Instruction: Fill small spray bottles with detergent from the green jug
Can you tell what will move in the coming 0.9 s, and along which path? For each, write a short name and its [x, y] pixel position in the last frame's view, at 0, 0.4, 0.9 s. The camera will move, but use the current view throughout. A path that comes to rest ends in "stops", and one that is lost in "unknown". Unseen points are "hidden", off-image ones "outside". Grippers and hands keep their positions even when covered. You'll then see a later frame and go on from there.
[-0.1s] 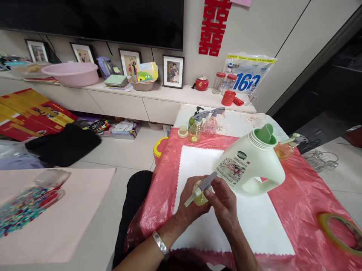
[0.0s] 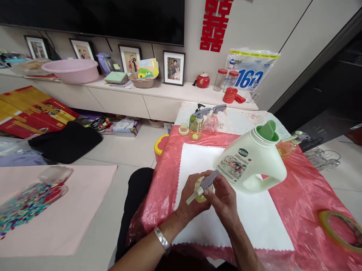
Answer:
grey and pale green trigger spray head: [207, 182] [212, 185] [215, 184]

